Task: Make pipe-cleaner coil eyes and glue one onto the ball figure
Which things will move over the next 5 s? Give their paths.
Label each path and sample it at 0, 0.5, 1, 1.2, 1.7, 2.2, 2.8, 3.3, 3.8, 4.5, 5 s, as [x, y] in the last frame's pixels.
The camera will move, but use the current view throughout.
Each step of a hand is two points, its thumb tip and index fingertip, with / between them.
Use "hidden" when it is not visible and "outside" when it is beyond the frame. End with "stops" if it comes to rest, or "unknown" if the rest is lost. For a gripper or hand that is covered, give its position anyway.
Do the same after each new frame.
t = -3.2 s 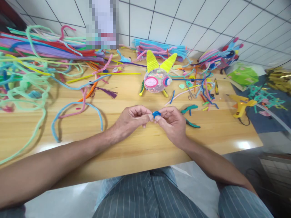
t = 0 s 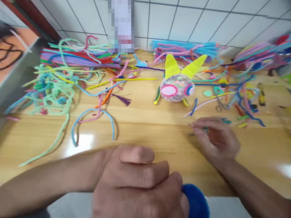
blue pipe-cleaner coil: hidden [178, 149] [195, 196] [171, 134] [167, 127] [167, 129] [167, 129] [168, 133] [171, 134] [168, 126] [163, 124]
right hand: [196, 128]/[199, 124] [194, 124]/[195, 121] [191, 125]/[192, 121] [191, 123]/[191, 121] [188, 125]/[187, 123] [179, 133]/[177, 126] [175, 137]/[172, 124] [172, 142]/[168, 129] [175, 140]/[174, 129] [177, 134]/[177, 128] [180, 133]/[180, 127]

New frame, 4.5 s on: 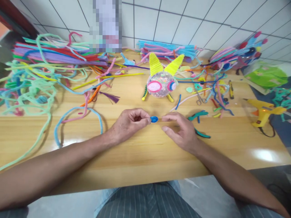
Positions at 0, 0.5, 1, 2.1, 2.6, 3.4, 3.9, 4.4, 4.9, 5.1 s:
short blue pipe-cleaner piece: [178, 102] [178, 102] [178, 102] [157, 117] [155, 119] hidden hidden hidden hidden hidden
right hand: [163, 126]/[163, 120] [165, 125]/[165, 119] [187, 103]/[181, 102] [163, 116]/[155, 117] [161, 118]/[154, 120] stops

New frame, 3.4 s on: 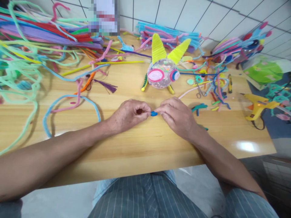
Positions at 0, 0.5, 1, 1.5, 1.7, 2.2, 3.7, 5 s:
short blue pipe-cleaner piece: hidden hidden hidden hidden hidden [155, 112] hidden [189, 85]
right hand: [161, 111]/[153, 114] [162, 110]/[154, 113] [161, 110]/[153, 113] [162, 109]/[153, 113] [162, 109]/[154, 113] [162, 110]/[154, 112] [185, 90]/[183, 87] [176, 100]/[178, 102]

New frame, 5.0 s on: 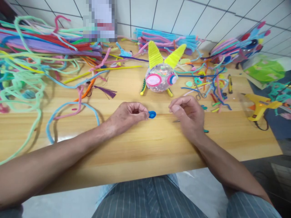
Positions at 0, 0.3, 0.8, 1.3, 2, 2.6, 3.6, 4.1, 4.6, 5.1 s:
blue pipe-cleaner coil: [152, 114] [153, 115] [153, 117] [153, 118] [154, 120] [154, 120] [152, 114] stops
left hand: [150, 116]/[147, 118] [151, 117]/[147, 117] [151, 118]/[147, 118] [152, 120]/[147, 119] [152, 122]/[149, 122] [153, 122]/[148, 122] [149, 117]/[147, 117] [148, 117]/[148, 118] [149, 117]/[148, 118] [150, 116]/[148, 116]
right hand: [173, 105]/[175, 106] [184, 94]/[186, 104] [158, 118]/[154, 108] [171, 99]/[173, 105] [154, 120]/[158, 109] [175, 98]/[182, 97] [159, 114]/[163, 111] [151, 114]/[158, 112] [152, 115]/[159, 111] [158, 110]/[163, 102]

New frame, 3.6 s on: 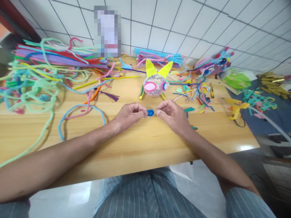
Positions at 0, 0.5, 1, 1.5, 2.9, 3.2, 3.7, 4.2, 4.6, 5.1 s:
right hand: [156, 112]/[159, 110] [150, 112]/[155, 111] [150, 113]/[156, 111] [155, 109]/[158, 103] [169, 111]/[170, 111] [152, 113]/[153, 114] [152, 114]/[152, 116] stops

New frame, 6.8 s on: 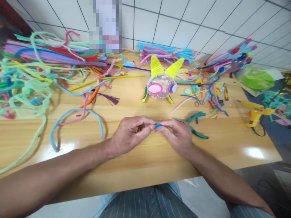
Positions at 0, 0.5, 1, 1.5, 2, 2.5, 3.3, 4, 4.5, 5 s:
left hand: [153, 127]/[156, 127] [153, 126]/[154, 129] [153, 125]/[154, 129] [153, 125]/[153, 128] [152, 126]/[153, 130] stops
right hand: [157, 127]/[156, 127] [155, 127]/[156, 122] [158, 140]/[155, 119] [159, 137]/[155, 122] [161, 137]/[155, 122] [162, 138]/[154, 122] [164, 140]/[153, 127] [164, 138]/[152, 128] [160, 127]/[156, 121] [166, 124]/[157, 121]

